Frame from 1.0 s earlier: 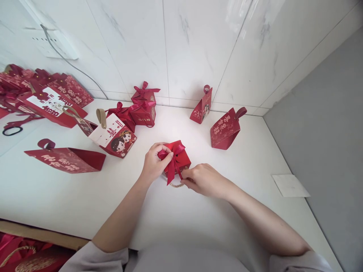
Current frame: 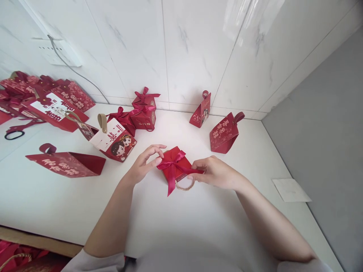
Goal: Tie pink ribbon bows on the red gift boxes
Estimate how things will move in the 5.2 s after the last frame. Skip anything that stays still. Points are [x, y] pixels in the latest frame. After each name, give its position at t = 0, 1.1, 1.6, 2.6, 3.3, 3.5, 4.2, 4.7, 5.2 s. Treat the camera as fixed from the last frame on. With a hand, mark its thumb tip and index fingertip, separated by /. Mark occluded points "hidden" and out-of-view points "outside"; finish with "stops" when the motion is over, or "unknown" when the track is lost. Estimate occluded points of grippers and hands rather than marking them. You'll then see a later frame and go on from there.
square red gift box with pink ribbon bow and rope handles: [175, 165] [177, 167] [176, 167] [177, 169] [177, 170] [178, 170] [179, 172] [182, 173] [177, 169]
left hand: [160, 159]/[163, 159] [168, 155]/[171, 165] [166, 154]/[171, 166] [167, 156]/[171, 165] [167, 156]/[168, 167] [166, 154]/[171, 163] [169, 153]/[167, 167] [171, 153]/[167, 168] [161, 165]/[154, 174]
right hand: [190, 173]/[197, 179] [192, 162]/[193, 161] [182, 169]/[181, 167] [187, 167]/[186, 167] [186, 165]/[187, 169] [184, 164]/[194, 171] [202, 182]/[210, 184] [208, 185]/[213, 185] [197, 157]/[191, 153]

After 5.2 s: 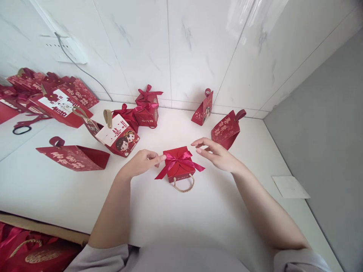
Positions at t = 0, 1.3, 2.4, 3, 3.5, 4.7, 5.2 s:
square red gift box with pink ribbon bow and rope handles: [179, 164] [188, 165] [187, 168] [185, 157] [171, 141] [183, 158] [185, 150]
left hand: [164, 159]/[158, 168] [178, 170]/[177, 179] [174, 171]/[174, 160] [185, 177]/[166, 135] [177, 157]/[151, 128] [177, 173]/[169, 134] [168, 147]/[169, 154]
right hand: [199, 151]/[193, 149] [191, 154]/[198, 163] [203, 146]/[200, 146] [197, 163]/[200, 156] [195, 154]/[198, 160] [200, 176]/[192, 136] [195, 165]/[195, 134]

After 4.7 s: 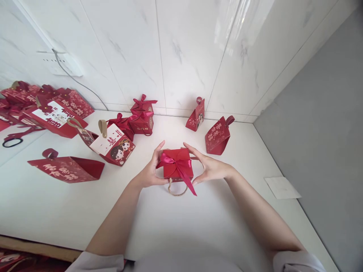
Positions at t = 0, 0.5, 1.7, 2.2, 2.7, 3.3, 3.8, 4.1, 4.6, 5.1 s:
square red gift box with pink ribbon bow and rope handles: [177, 165] [180, 157] [176, 157] [177, 155] [176, 157] [170, 162] stops
left hand: [172, 180]/[163, 142] [163, 155]/[165, 161] [176, 170]/[176, 174] [161, 163]/[159, 161] [165, 161]/[165, 164] [167, 163]/[159, 161] [168, 159]/[159, 160] [168, 158]/[160, 160] [169, 159]/[161, 160] [171, 179]/[161, 144]
right hand: [194, 182]/[185, 143] [190, 172]/[188, 141] [183, 172]/[179, 150] [179, 173]/[168, 168] [177, 179]/[167, 176] [173, 188]/[164, 186] [174, 196]/[166, 180] [178, 178]/[175, 172] [177, 185]/[180, 195] [178, 202]/[180, 200]

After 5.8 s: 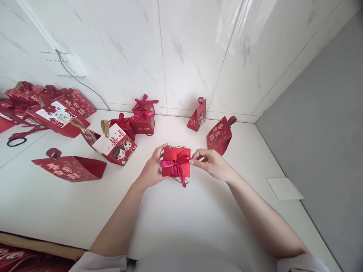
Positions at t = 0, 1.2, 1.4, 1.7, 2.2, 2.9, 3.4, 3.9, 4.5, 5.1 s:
right hand: [189, 161]/[194, 165] [197, 148]/[193, 143] [203, 144]/[196, 150] [191, 154]/[189, 147] [188, 157]/[189, 146] [187, 160]/[187, 148] [188, 159]/[185, 148] [190, 155]/[184, 151] [192, 151]/[188, 155] [189, 156]/[185, 154]

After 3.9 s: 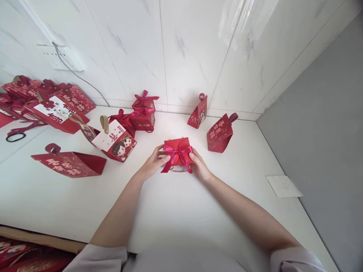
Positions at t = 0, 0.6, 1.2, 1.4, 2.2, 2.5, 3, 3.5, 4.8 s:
square red gift box with pink ribbon bow and rope handles: [178, 153] [173, 162] [174, 162] [176, 163] [183, 167] [184, 168] stops
left hand: [169, 156]/[169, 147] [164, 163]/[160, 171] [163, 152]/[161, 158] [166, 155]/[164, 161] [175, 179]/[171, 185] [173, 182]/[177, 186] [173, 182]/[176, 186] [176, 181]/[177, 187] [171, 179]/[170, 173]
right hand: [190, 152]/[184, 148] [192, 148]/[188, 152] [189, 153]/[185, 151] [189, 153]/[185, 151] [191, 154]/[195, 162] [190, 155]/[194, 163] [189, 155]/[193, 162] [188, 156]/[192, 165] [198, 145]/[191, 150]

